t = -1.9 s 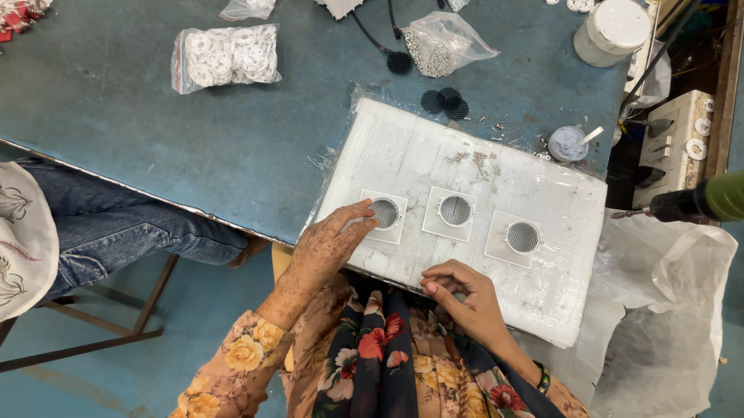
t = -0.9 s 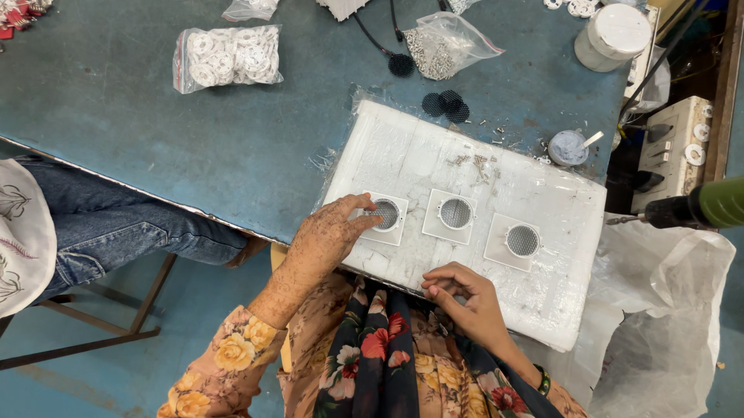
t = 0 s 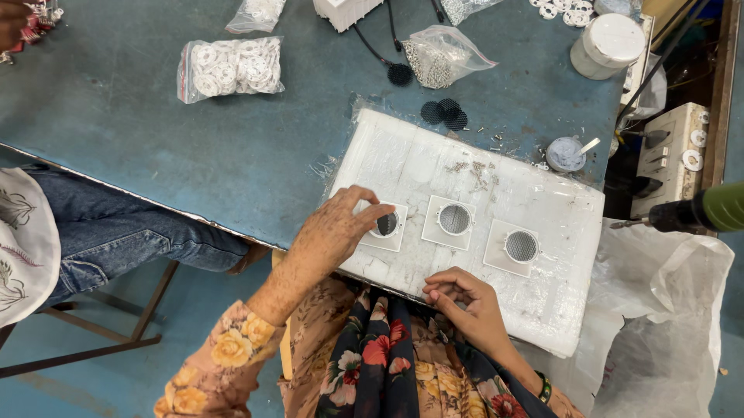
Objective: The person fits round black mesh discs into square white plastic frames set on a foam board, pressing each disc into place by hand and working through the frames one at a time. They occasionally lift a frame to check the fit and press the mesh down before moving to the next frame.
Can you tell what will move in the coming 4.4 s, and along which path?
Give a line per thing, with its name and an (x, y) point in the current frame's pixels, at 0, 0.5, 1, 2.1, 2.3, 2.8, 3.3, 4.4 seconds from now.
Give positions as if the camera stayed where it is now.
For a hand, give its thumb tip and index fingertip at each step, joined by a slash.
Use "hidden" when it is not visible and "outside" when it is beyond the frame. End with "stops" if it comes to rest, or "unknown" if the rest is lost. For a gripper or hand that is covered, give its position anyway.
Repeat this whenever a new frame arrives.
left hand: (369, 228)/(389, 209) (383, 222)/(386, 207) (383, 216)/(381, 207) (383, 248)/(383, 231) (381, 245)/(380, 231) (387, 242)/(384, 217) (383, 235)/(381, 222) (359, 239)/(379, 228)

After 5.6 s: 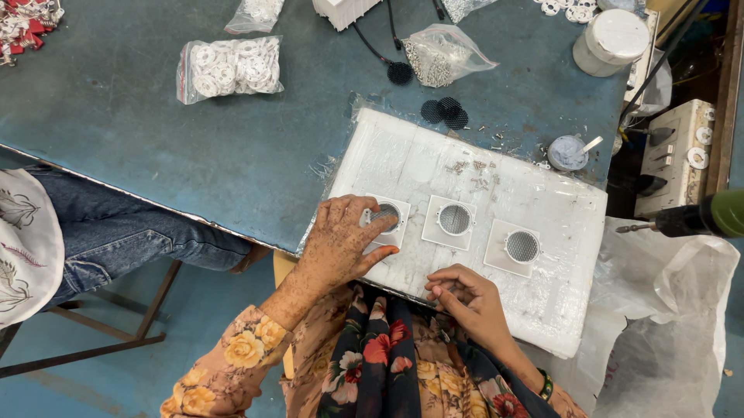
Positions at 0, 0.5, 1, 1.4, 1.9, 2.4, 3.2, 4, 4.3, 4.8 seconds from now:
left hand: (394, 253)/(392, 220) (393, 257)/(388, 222) (383, 241)/(380, 217) (377, 223)/(372, 202) (378, 223)/(379, 206) (377, 221)/(380, 206) (384, 241)/(385, 217) (396, 253)/(394, 213) (365, 231)/(355, 194) (373, 246)/(354, 200)
right hand: (437, 289)/(431, 280) (437, 289)/(431, 279) (436, 289)/(430, 280) (436, 289)/(429, 280) (435, 289)/(429, 280) (437, 290)/(430, 280) (437, 290)/(430, 280) (437, 290)/(431, 280) (438, 290)/(432, 279) (434, 276)/(432, 262)

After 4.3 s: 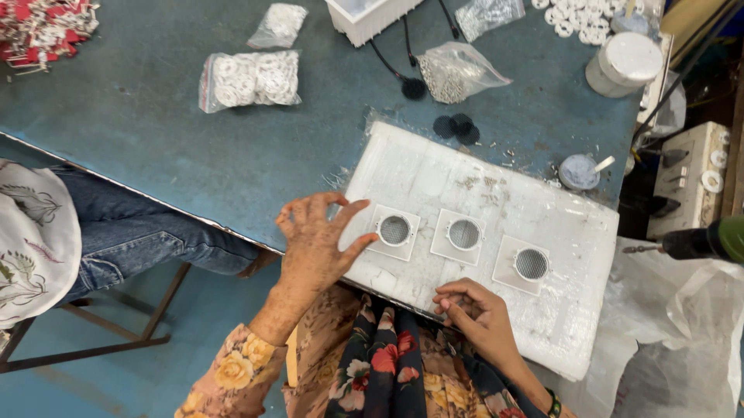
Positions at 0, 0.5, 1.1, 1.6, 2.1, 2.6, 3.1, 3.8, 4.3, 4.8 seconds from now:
square white plastic frame: (392, 233) (392, 233) (392, 233) (391, 236) (395, 263) (397, 266) stops
round black mesh disc: (394, 230) (394, 230) (394, 230) (396, 233) (402, 263) (405, 266) (409, 266) stops
left hand: (374, 241)/(365, 205) (381, 257)/(364, 211) (396, 262)/(385, 208) (383, 259)/(364, 211) (375, 257)/(388, 245) (378, 260)/(391, 247) (383, 262)/(398, 248) (385, 260)/(399, 249) stops
right hand: (445, 304)/(439, 292) (441, 289)/(439, 276) (396, 262)/(408, 229) (393, 257)/(403, 234) (395, 290)/(409, 260) (397, 292)/(408, 266) (399, 292)/(410, 264) (402, 291)/(412, 267) stops

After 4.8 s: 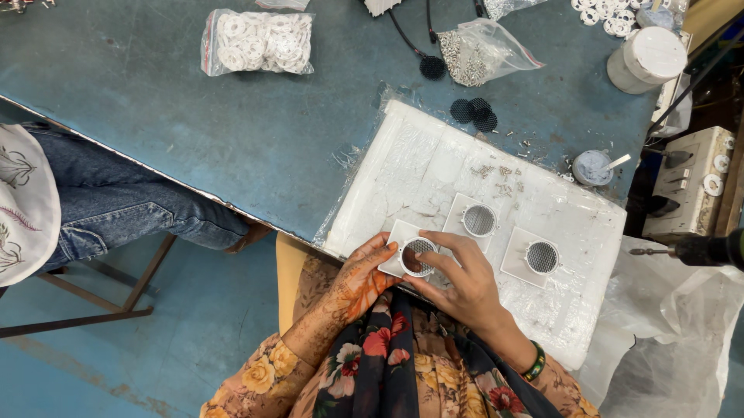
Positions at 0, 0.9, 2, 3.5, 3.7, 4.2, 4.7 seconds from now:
square white plastic frame: (409, 254) (409, 254) (409, 256) (404, 233) stops
round black mesh disc: (418, 255) (418, 257) (417, 257) (408, 231) stops
left hand: (390, 244)/(404, 240) (390, 244)/(405, 236) (389, 244)/(401, 240) (395, 259)/(395, 241) (394, 259)/(396, 241) (394, 258)/(398, 242) (390, 254)/(398, 243)
right hand: (408, 277)/(423, 255) (408, 278)/(424, 257) (407, 277)/(422, 257) (403, 254)/(411, 231) (402, 253)/(412, 231) (407, 256)/(420, 243) (406, 255)/(420, 242)

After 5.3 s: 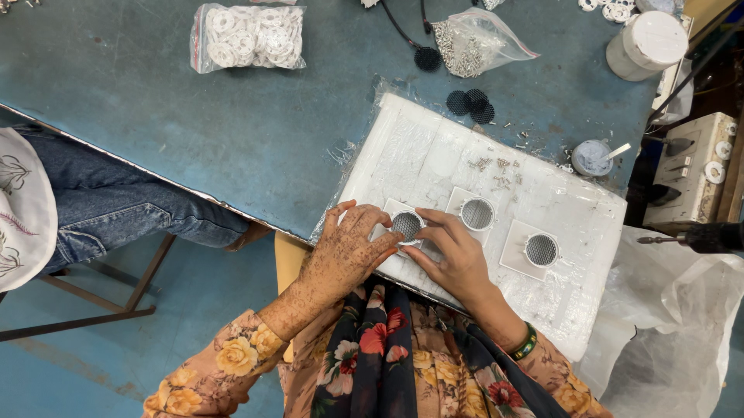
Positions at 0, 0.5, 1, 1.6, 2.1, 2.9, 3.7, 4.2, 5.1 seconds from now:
square white plastic frame: (402, 228) (403, 229) (403, 229) (403, 229) (403, 229) (405, 196) stops
round black mesh disc: (406, 225) (406, 227) (406, 227) (406, 227) (406, 227) (406, 190) (412, 195) stops
clear round plastic disc: hidden hidden hidden hidden hidden hidden hidden (441, 139) (407, 193)
left hand: (392, 252)/(399, 236) (387, 247)/(389, 218) (53, 95)/(105, 55) (116, 101)/(154, 75) (330, 210)/(323, 161) (403, 220)/(415, 163) (431, 167)/(437, 143) (427, 169)/(443, 137) (385, 200)/(384, 199)
right hand: (405, 250)/(420, 235) (406, 248)/(423, 229) (442, 262)/(455, 252) (439, 279)/(443, 273) (434, 295)/(439, 288) (441, 286)/(445, 281) (437, 284)/(440, 279) stops

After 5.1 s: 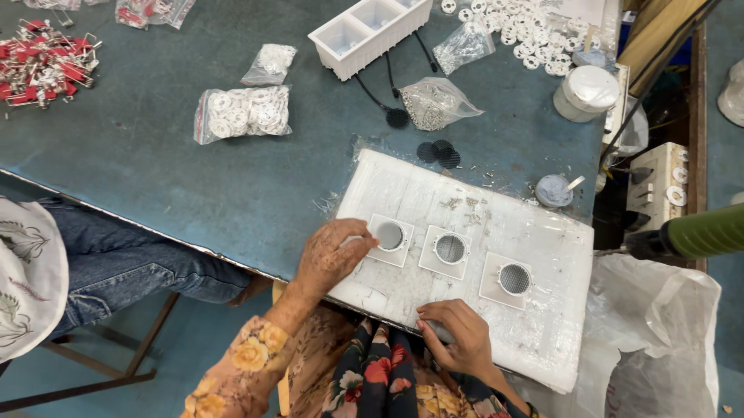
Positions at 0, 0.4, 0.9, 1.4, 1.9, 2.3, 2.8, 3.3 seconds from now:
left hand: (372, 244)/(369, 242) (371, 249)/(379, 244) (382, 270)/(382, 242) (385, 275)/(391, 250) (382, 274)/(392, 250) (384, 273)/(393, 250) (382, 272)/(395, 249) (394, 266)/(404, 242)
right hand: (422, 322)/(425, 316) (422, 321)/(425, 316) (422, 322)/(424, 316) (422, 324)/(425, 319) (423, 323)/(425, 317) (422, 323)/(424, 317) (426, 324)/(428, 318) (429, 306)/(432, 302)

